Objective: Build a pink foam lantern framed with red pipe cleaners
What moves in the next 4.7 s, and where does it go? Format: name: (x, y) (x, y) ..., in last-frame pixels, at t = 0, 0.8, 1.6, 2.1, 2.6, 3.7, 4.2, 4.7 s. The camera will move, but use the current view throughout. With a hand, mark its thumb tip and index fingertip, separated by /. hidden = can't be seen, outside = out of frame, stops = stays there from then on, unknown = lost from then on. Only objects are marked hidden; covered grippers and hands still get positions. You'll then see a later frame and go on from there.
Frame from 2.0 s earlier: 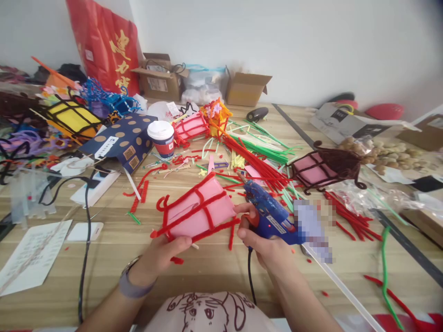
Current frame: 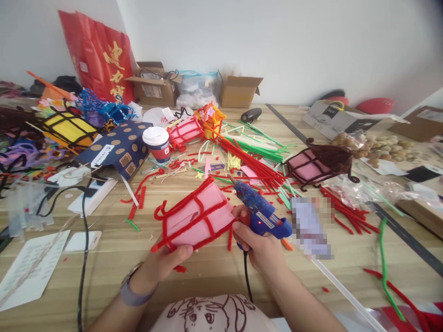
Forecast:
pink foam lantern with red pipe cleaner frame: (199, 218) (198, 218) (198, 216) (200, 224) (202, 220) (166, 197) (186, 212) (194, 221)
blue hot glue gun: (262, 213) (263, 215) (268, 216) (264, 213) (259, 212) (215, 217) (217, 240) (217, 240)
left hand: (194, 247)/(194, 245) (191, 246)/(193, 244) (184, 237)/(187, 236) (154, 205)/(192, 214) (198, 259)/(205, 221) (160, 219)/(156, 196) (179, 233)/(184, 208) (189, 244)/(198, 215)
right hand: (232, 222)/(241, 218) (231, 223)/(240, 221) (233, 223)/(237, 217) (231, 224)/(232, 216) (230, 218)/(238, 213) (209, 222)/(212, 220) (232, 208)/(228, 206) (217, 218)/(214, 222)

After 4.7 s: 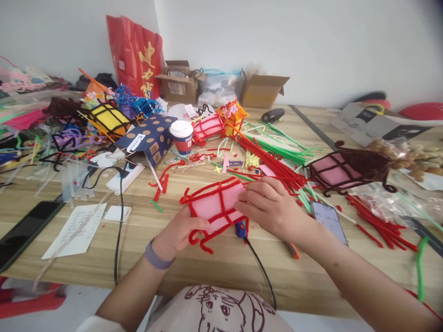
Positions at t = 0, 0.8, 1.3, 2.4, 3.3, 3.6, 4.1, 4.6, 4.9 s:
pink foam lantern with red pipe cleaner frame: (219, 206) (221, 203) (221, 203) (216, 199) (204, 193) (203, 192) (209, 193) stops
blue hot glue gun: (240, 225) (240, 225) (240, 225) (240, 225) (270, 197) (288, 197) (280, 201) stops
left hand: (214, 225)/(221, 201) (216, 229)/(221, 208) (216, 229)/(219, 205) (210, 224)/(213, 207) (193, 216)/(188, 217) (195, 215)/(186, 220) (203, 216)/(192, 223) stops
right hand: (242, 204)/(237, 209) (253, 197)/(251, 199) (252, 198)/(246, 189) (267, 208)/(266, 213) (265, 207)/(256, 211) (281, 202)/(268, 203) (272, 208)/(262, 213) stops

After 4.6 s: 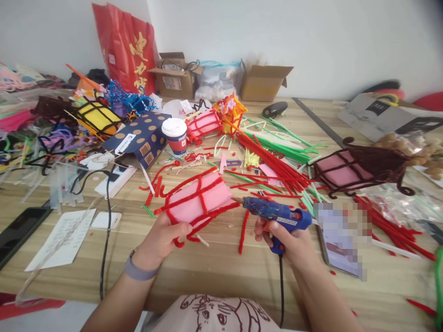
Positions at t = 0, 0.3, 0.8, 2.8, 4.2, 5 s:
pink foam lantern with red pipe cleaner frame: (200, 199) (201, 199) (201, 200) (177, 190) (201, 209) (203, 209)
blue hot glue gun: (279, 216) (279, 216) (280, 217) (245, 214) (243, 245) (243, 245)
left hand: (193, 227)/(182, 232) (192, 226)/(182, 230) (192, 228)/(180, 234) (170, 217)/(166, 211) (193, 239)/(188, 233) (195, 242)/(203, 216)
right hand: (267, 221)/(259, 223) (267, 220)/(259, 225) (267, 222)/(260, 228) (239, 218)/(239, 219) (241, 212)/(241, 216) (242, 210)/(243, 212)

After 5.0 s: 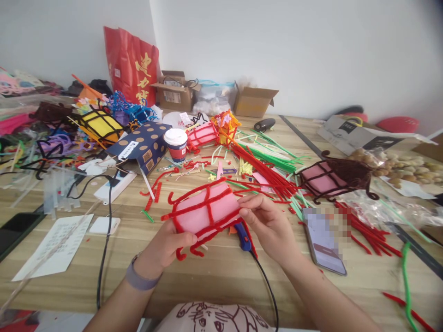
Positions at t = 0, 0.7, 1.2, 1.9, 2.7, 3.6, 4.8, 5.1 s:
pink foam lantern with red pipe cleaner frame: (206, 209) (207, 210) (208, 211) (209, 212) (210, 212) (212, 216) (229, 208) (230, 211)
left hand: (199, 239)/(206, 217) (200, 240)/(205, 221) (200, 241)/(207, 221) (202, 241)/(204, 227) (204, 243)/(210, 218) (209, 244)/(217, 213) (208, 280)/(219, 225) (223, 242)/(229, 231)
right hand: (240, 208)/(241, 212) (241, 207)/(250, 210) (241, 208)/(247, 205) (237, 215)/(245, 207) (240, 212)/(248, 201) (241, 210)/(247, 196) (254, 193)/(260, 185) (252, 197)/(258, 186)

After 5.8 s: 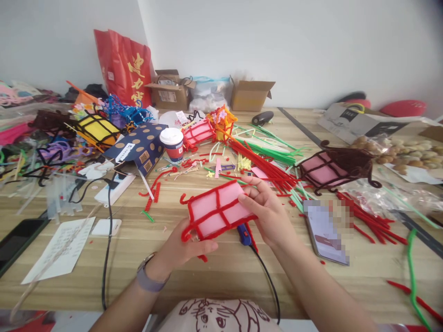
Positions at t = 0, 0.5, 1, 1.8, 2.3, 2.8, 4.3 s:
pink foam lantern with red pipe cleaner frame: (219, 210) (216, 209) (211, 202) (190, 191) (195, 195) (200, 199) (199, 197)
blue hot glue gun: (244, 232) (244, 232) (244, 232) (260, 212) (267, 197) (269, 199) (265, 202)
left hand: (219, 244)/(217, 224) (217, 241)/(215, 232) (210, 232)/(208, 223) (189, 215)/(186, 205) unknown
right hand: (238, 194)/(242, 181) (241, 195)/(245, 183) (258, 186)/(254, 186) (252, 227)/(253, 218) (268, 207)/(257, 204) (263, 211)/(258, 213) (255, 214)/(254, 218)

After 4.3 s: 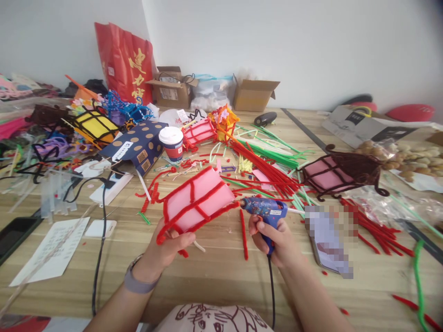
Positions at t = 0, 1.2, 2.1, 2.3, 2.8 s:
pink foam lantern with red pipe cleaner frame: (197, 200) (188, 194) (196, 199) (198, 201) (201, 204)
blue hot glue gun: (267, 211) (251, 217) (241, 238) stops
left hand: (195, 233)/(185, 234) (183, 225)/(179, 211) unknown
right hand: (256, 222)/(254, 225) (242, 224)/(245, 225) (250, 222)/(253, 230) (250, 212)/(249, 211) (233, 217)/(231, 208)

